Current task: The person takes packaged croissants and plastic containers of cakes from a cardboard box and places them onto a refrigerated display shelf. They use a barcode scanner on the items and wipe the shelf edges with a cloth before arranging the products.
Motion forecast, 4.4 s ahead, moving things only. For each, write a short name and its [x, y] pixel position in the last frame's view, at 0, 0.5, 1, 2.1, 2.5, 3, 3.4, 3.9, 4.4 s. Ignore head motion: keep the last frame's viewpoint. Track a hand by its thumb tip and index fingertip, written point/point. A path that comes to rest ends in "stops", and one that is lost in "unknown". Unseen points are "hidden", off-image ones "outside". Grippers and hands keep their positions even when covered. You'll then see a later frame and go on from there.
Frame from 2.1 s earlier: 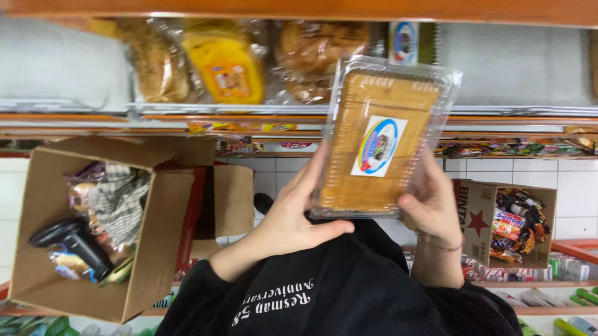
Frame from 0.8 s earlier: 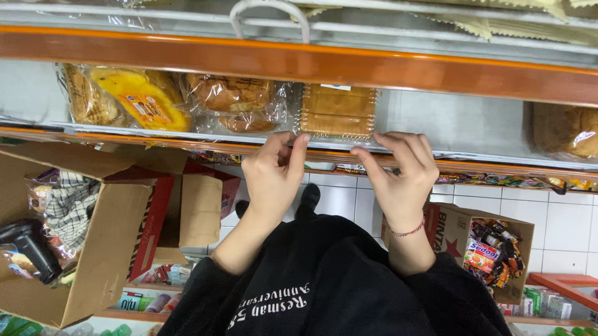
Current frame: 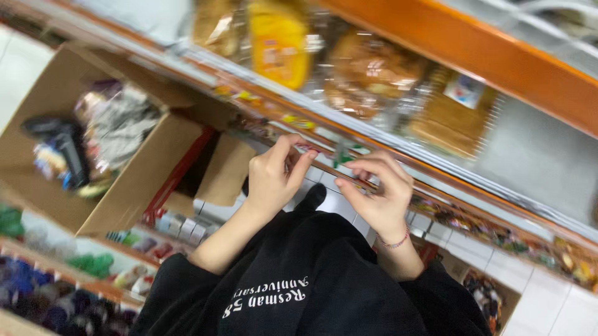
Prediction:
open cardboard box of packaged pastries: [89, 140] [89, 140] [89, 140] [89, 140] [38, 107] [24, 106] [16, 116] [0, 120] outside
red and brown carton with open flaps: [201, 168] [201, 168] [201, 168] [201, 168] [178, 150] [172, 150] [164, 154] [145, 152] [147, 153]
checkered cloth: [120, 126] [120, 126] [85, 111] [43, 94] [37, 78] [29, 81] [21, 86] [10, 89] [5, 92]
left hand: [314, 151]/[303, 142] [95, 133]/[70, 118] [97, 138]/[88, 122] [18, 142]/outside outside outside/[18, 196] outside/[17, 204] outside/[9, 199] [2, 197]/[21, 205]
right hand: [336, 177]/[350, 163] [118, 139]/[107, 127] [68, 128]/[45, 98] [33, 88]/[20, 81] [61, 57]/[61, 39] [55, 57]/[57, 54] [50, 62]/[52, 60] [40, 63]/[47, 64] [41, 62]/[47, 61]

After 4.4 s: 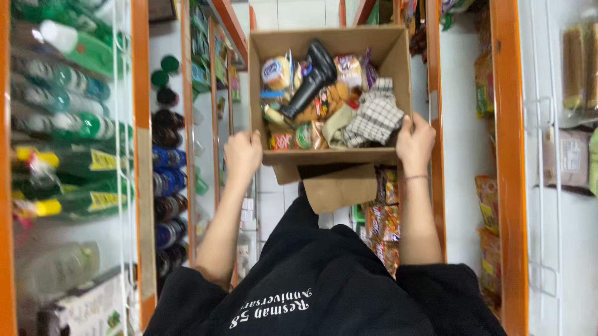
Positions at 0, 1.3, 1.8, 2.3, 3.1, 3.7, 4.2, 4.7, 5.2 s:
open cardboard box of packaged pastries: [329, 93] [325, 82] [318, 59] [326, 57] [465, 128] stops
red and brown carton with open flaps: [335, 182] [325, 174] [323, 155] [339, 153] [389, 79] stops
green spray bottle: outside outside outside outside outside outside outside outside [503, 331]
beige cloth: [337, 123] [332, 114] [329, 87] [343, 88] hidden hidden hidden hidden hidden
checkered cloth: [375, 119] [369, 108] [363, 78] [377, 82] outside stops
left hand: [257, 130]/[253, 140] [249, 106]/[247, 119] [247, 84]/[243, 97] [269, 91]/[259, 104] [458, 232]/[453, 223] outside/[434, 333] outside outside outside
right hand: [408, 115]/[408, 112] [399, 110]/[398, 106] [394, 77]/[393, 70] [407, 84]/[408, 77] [461, 239]/[473, 237] outside outside outside [450, 295]/[495, 302]

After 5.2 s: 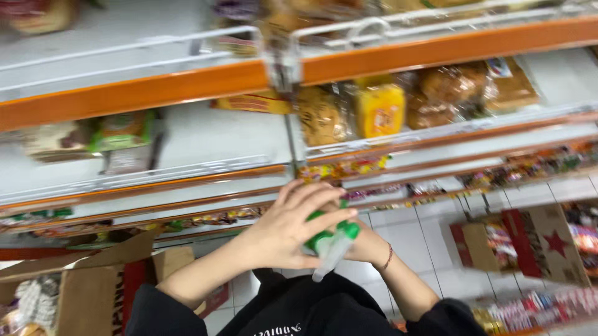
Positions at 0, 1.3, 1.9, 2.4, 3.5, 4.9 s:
open cardboard box of packaged pastries: [56, 294] [56, 294] [56, 294] [56, 294] outside outside
red and brown carton with open flaps: [163, 271] [163, 271] [163, 271] [163, 271] [141, 315] [144, 327]
green spray bottle: [327, 229] [44, 126] outside outside outside outside
checkered cloth: [37, 299] [37, 299] [37, 299] hidden [28, 316] [35, 319]
left hand: [322, 264]/[345, 210] [47, 12]/outside outside outside outside outside
right hand: [319, 255]/[311, 225] [147, 167]/[179, 81] outside outside outside/[0, 308] outside/[18, 311]

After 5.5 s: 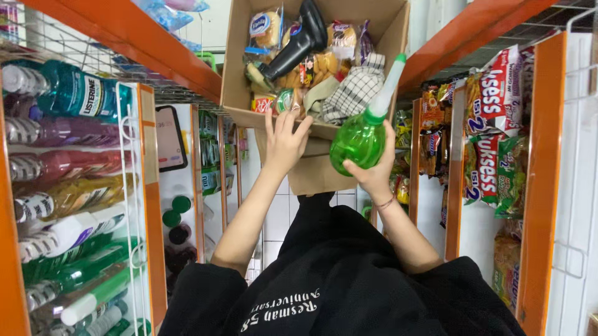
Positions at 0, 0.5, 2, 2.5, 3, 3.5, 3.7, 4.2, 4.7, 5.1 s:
open cardboard box of packaged pastries: [313, 61] [305, 91] hidden hidden hidden hidden hidden hidden hidden hidden
red and brown carton with open flaps: [316, 168] [312, 176] [378, 136] stops
green spray bottle: [360, 142] [349, 139] outside outside outside outside outside outside outside outside
beige cloth: [322, 93] [310, 105] hidden hidden hidden hidden hidden outside stops
checkered cloth: [355, 91] [345, 95] [392, 3] stops
right hand: [344, 160]/[382, 119] [333, 155]/[370, 118] outside outside outside [586, 323]/outside outside outside [559, 311]/outside outside

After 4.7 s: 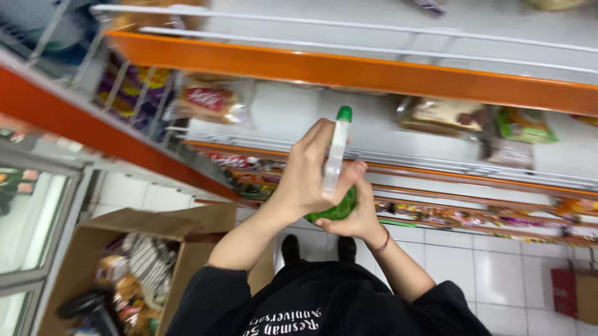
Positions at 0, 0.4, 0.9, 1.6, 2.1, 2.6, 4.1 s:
green spray bottle: [335, 201] [462, 217] outside outside outside [584, 247] [374, 238]
left hand: [360, 166]/[345, 140] [514, 193]/[490, 150] outside outside outside outside [364, 206]/[352, 202]
right hand: [322, 221]/[329, 171] [414, 237]/[432, 189] [527, 254]/[555, 213] [587, 263]/outside [534, 259]/[552, 232] [528, 259]/[530, 221] [369, 253]/[351, 207]

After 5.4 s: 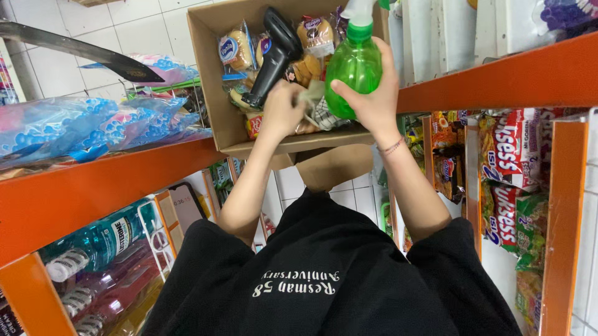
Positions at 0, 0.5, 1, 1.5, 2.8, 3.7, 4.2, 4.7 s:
green spray bottle: [353, 73] [322, 68] [312, 45] outside stops
beige cloth: [313, 101] [254, 74] [296, 88] [421, 49] [483, 201] [513, 232] [569, 259] [530, 253]
left hand: [305, 98]/[304, 92] [225, 92]/[224, 77] [269, 65]/[281, 63] [395, 74]/outside [446, 165]/[463, 174] [471, 170]/[507, 169] [512, 153]/outside [522, 160]/[511, 155]
right hand: [335, 82]/[367, 39] [311, 70]/[338, 39] [330, 54]/[355, 27] [470, 65]/[451, 67] [504, 216]/[545, 216] [554, 268]/[554, 258] [506, 299]/[593, 315] [510, 292]/[499, 294]

